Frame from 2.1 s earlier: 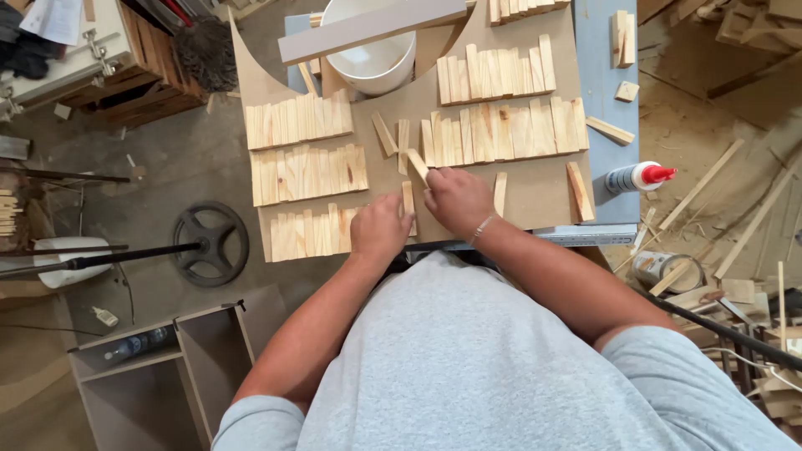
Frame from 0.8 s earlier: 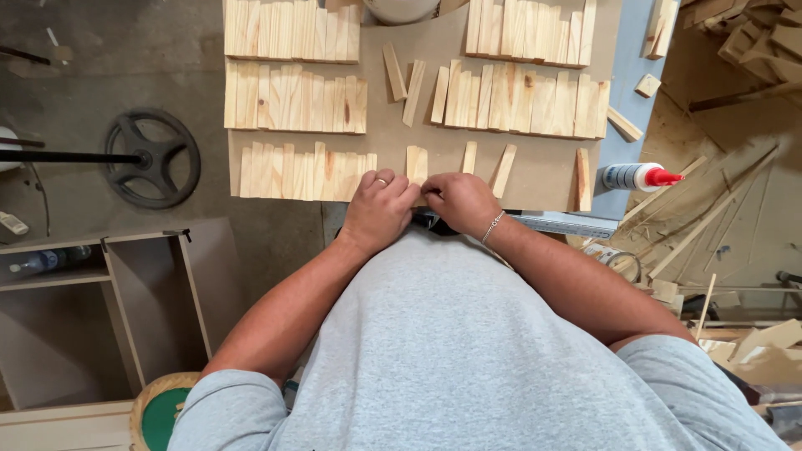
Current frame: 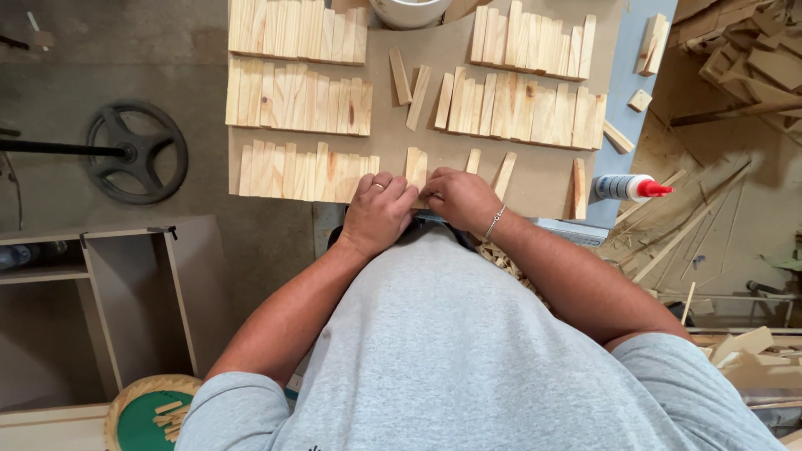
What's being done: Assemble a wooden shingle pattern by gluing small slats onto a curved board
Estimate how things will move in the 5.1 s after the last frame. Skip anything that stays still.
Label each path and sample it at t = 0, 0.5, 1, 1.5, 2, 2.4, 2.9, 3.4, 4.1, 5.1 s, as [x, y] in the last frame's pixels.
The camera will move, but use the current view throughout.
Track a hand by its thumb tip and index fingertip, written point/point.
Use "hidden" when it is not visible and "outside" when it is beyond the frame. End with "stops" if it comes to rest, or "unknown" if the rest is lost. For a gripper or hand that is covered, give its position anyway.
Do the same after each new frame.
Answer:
small pine slat: [417, 96] [417, 102] [458, 99] [458, 176] [431, 183] stops
small pine slat: [400, 76] [400, 76] [384, 59] [366, 117] [347, 176] [338, 171] [330, 180] [343, 187] [402, 207] [411, 183]
left hand: [410, 203]/[410, 194] [416, 174]/[401, 156] [413, 94]/[396, 83] [404, 98]/[397, 79] [337, 193]/[341, 178] [332, 184]/[332, 177] [325, 191]/[325, 186] [339, 189]/[338, 193] [406, 197]/[398, 200] [395, 188]/[415, 185]
right hand: [429, 199]/[428, 201] [438, 74]/[426, 72] [482, 130]/[482, 128] [473, 198]/[469, 201] [423, 203]/[435, 211] [426, 199]/[432, 200] [426, 202]/[429, 201] [405, 204]/[409, 199] [422, 229]/[408, 220] [433, 212]/[444, 198]

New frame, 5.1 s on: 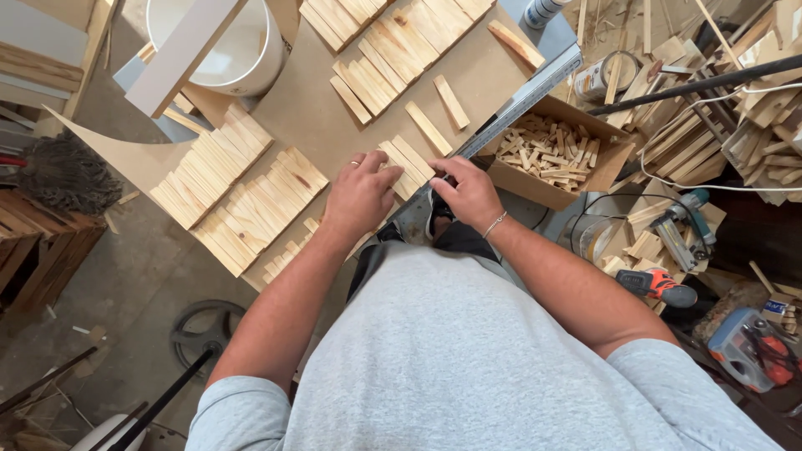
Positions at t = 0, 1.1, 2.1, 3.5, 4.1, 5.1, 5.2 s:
small pine slat: [429, 128] [429, 129] [422, 138] [419, 148] stops
small pine slat: [451, 101] [451, 101] [451, 101] [450, 104] [449, 122] stops
left hand: [389, 194]/[399, 176] [429, 204]/[415, 160] [423, 200]/[415, 167] [427, 204]/[424, 160] stops
right hand: [432, 180]/[429, 161] [434, 160]/[445, 143] [441, 157]/[442, 151] [451, 132]/[465, 115] [476, 119]/[483, 125] [476, 128]/[475, 130] [478, 127]/[478, 133]

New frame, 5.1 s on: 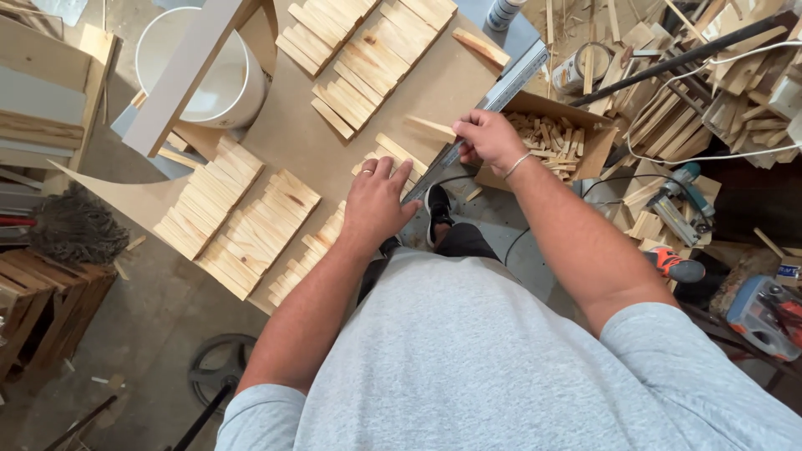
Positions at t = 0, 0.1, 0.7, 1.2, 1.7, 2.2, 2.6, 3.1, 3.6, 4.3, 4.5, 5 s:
small pine slat: [431, 129] [432, 128] [411, 147] [411, 148] [418, 146] stops
left hand: [418, 209]/[409, 164] [417, 209]/[409, 165] [418, 209]/[409, 164] [413, 208]/[406, 163] [256, 221]/[254, 217] [244, 269]/[248, 268] [316, 203]/[299, 186] [331, 115]/[330, 114] [352, 110]/[336, 113] [361, 116]/[338, 113] [354, 131]/[339, 122] [377, 246]/[382, 250]
right hand: [455, 127]/[455, 129] [457, 126]/[458, 132] [428, 155]/[430, 152] [426, 158]/[428, 156] [434, 155]/[434, 154] [437, 158]/[436, 155] [463, 133]/[462, 131] [505, 53]/[509, 34] [502, 57]/[503, 40] [501, 58]/[502, 35] [514, 57]/[515, 38] [476, 163]/[470, 129]

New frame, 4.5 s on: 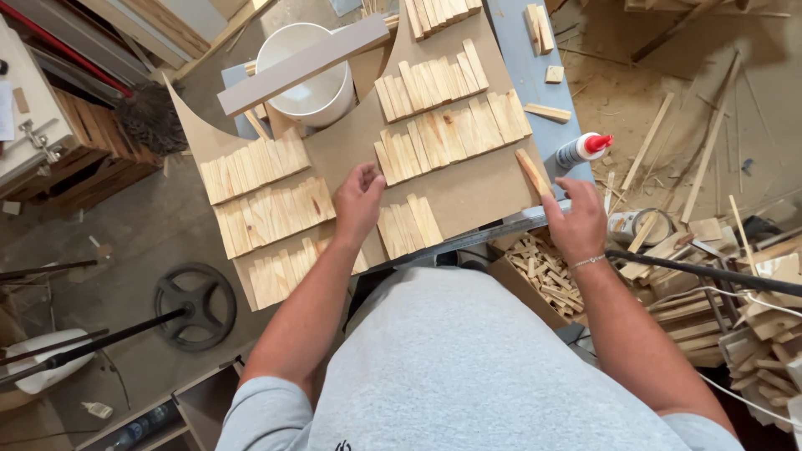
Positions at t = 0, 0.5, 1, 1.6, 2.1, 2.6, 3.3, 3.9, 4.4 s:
left hand: [380, 181]/[375, 167] [342, 281]/[345, 287] [229, 271]/[221, 294] [195, 191]/[194, 198] [206, 189]/[202, 192] [216, 188]/[210, 191] [203, 177]/[191, 187] [226, 180]/[201, 173] [227, 184]/[202, 174]
right hand: [546, 196]/[555, 182] [468, 261]/[477, 232] [439, 272]/[459, 241] [468, 338]/[485, 327] [484, 344]/[499, 336] [473, 337]/[488, 332] [448, 321]/[461, 310] [462, 307]/[471, 295] [477, 301]/[484, 291]

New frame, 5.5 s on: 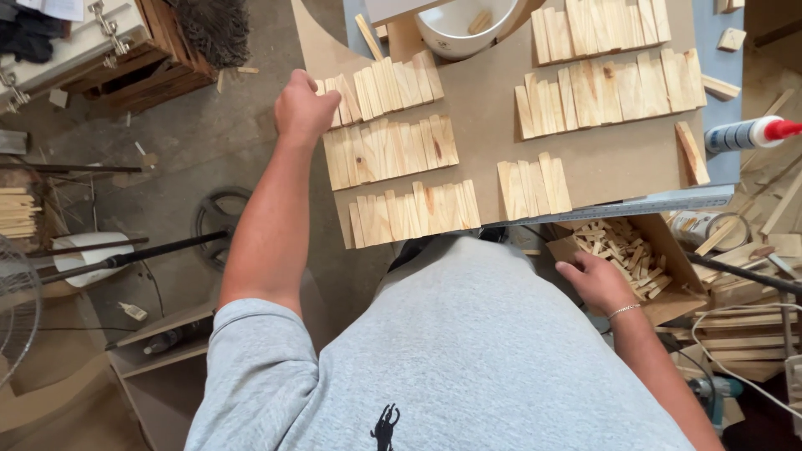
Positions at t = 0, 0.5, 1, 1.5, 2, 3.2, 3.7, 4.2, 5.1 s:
small pine slat: [351, 98] [351, 98] [348, 95] [456, 87] [438, 80] hidden hidden hidden hidden
small bunch of pine slats: [335, 100] [339, 99] [339, 99] [339, 99] [333, 96] [448, 82] [429, 81] [409, 74] [403, 73]
row of pine slats: [399, 84] [399, 84] [399, 84] [399, 84] [399, 84] [399, 84] [379, 81] [356, 86] [356, 86]
left hand: [326, 99]/[313, 96] [315, 115]/[301, 102] [318, 113]/[306, 105] [317, 113]/[307, 103] [314, 114]/[310, 115] [330, 102]/[330, 104] [328, 99]/[328, 98] [308, 106]/[307, 103] [309, 106]/[307, 103]
right hand: [558, 265]/[572, 259] [365, 134]/[369, 115] [341, 83]/[344, 74] [461, 75]/[458, 65] [309, 123]/[326, 104] [439, 106]/[455, 90] [425, 107]/[437, 93] [415, 94]/[421, 87] [406, 103]/[410, 76]

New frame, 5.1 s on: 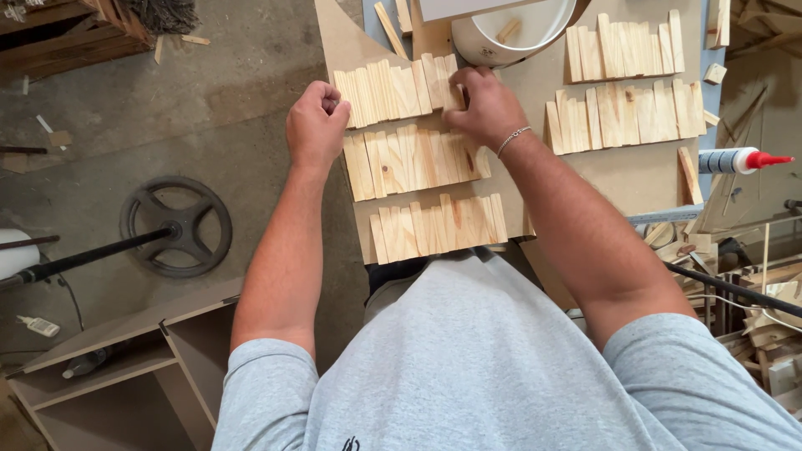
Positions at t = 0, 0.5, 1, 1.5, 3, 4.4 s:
small pine slat: hidden hidden hidden [492, 93] [465, 83] [465, 83]
left hand: [340, 109]/[339, 106] [431, 126]/[440, 77] [428, 117]/[441, 85] [448, 122]/[458, 90] [368, 69]/[372, 36] [371, 130]/[371, 112]
right hand: [450, 114]/[454, 85] [458, 111]/[451, 80] [464, 111]/[451, 84] [499, 112]/[502, 103] [485, 118]/[479, 76] [542, 283]/[541, 268]

